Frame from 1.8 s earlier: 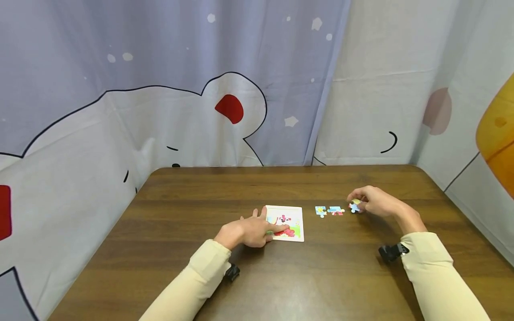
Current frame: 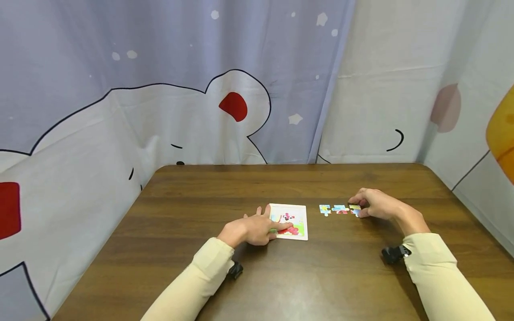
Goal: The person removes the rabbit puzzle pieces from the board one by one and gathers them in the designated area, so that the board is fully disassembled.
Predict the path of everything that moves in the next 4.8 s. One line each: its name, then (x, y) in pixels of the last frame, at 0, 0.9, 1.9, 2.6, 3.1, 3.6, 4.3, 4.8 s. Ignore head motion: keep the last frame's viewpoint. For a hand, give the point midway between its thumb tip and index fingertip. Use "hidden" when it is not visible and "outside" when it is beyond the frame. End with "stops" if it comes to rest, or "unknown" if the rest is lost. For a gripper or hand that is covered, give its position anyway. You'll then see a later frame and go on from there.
right hand: (348, 209) (342, 199) (281, 210) (276, 216) stops

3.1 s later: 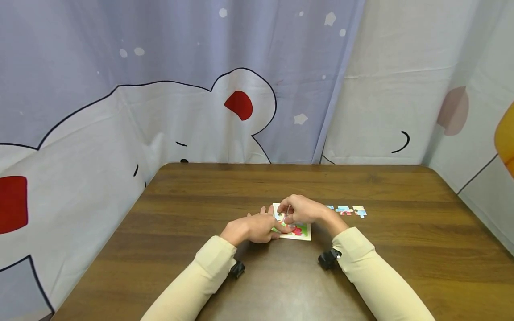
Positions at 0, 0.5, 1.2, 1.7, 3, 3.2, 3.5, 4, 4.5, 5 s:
light blue and orange edge puzzle piece: (279, 217) (279, 216) (279, 216) (280, 216) (304, 211) (312, 212) (320, 214) (330, 222) stops
right hand: (279, 217) (277, 215) (278, 216) (278, 215) (301, 208) (309, 210) (317, 212) (328, 220) stops

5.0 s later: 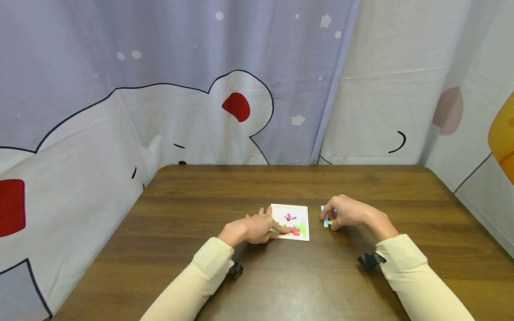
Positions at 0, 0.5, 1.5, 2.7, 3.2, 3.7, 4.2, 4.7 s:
right hand: (324, 224) (324, 224) (295, 215) (286, 220) (286, 220) (288, 216) (286, 213) (286, 211)

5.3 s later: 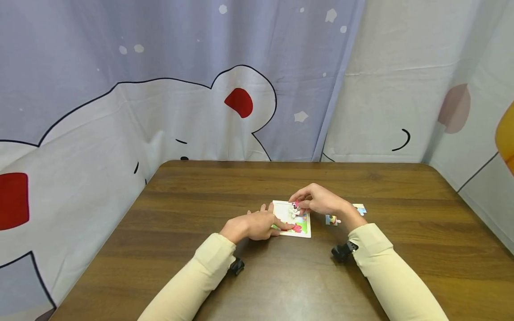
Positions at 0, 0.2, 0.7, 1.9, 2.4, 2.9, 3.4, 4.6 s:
pink and white center puzzle piece: (295, 210) (301, 210) (329, 208) (349, 220) (347, 222) stops
right hand: (292, 203) (298, 202) (324, 203) (344, 218) (341, 220) (341, 222) (342, 222) (323, 210)

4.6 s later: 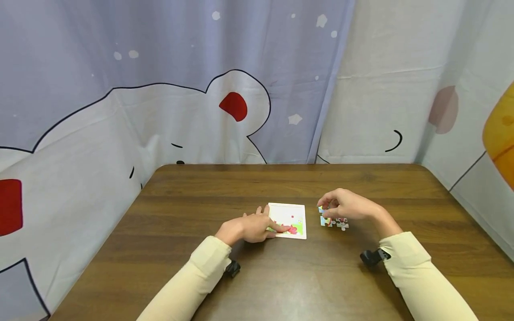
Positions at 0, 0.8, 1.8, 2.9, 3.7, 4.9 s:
white and blue edge puzzle piece: (297, 218) (297, 218) (297, 218) (297, 218) (297, 217) (340, 217)
right hand: (317, 211) (296, 215) (292, 220) (294, 219) (293, 214) (335, 213)

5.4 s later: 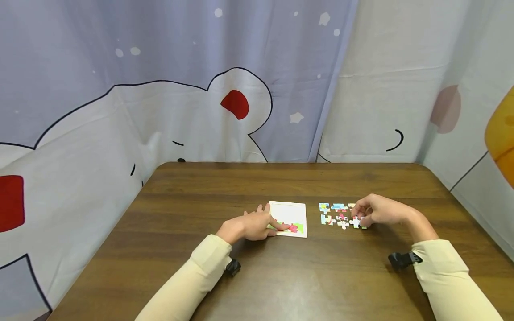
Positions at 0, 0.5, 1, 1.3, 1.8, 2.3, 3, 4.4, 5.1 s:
right hand: (353, 221) (351, 222) (350, 221) (350, 221) (349, 220) (351, 219) (323, 210) (279, 221) (277, 224)

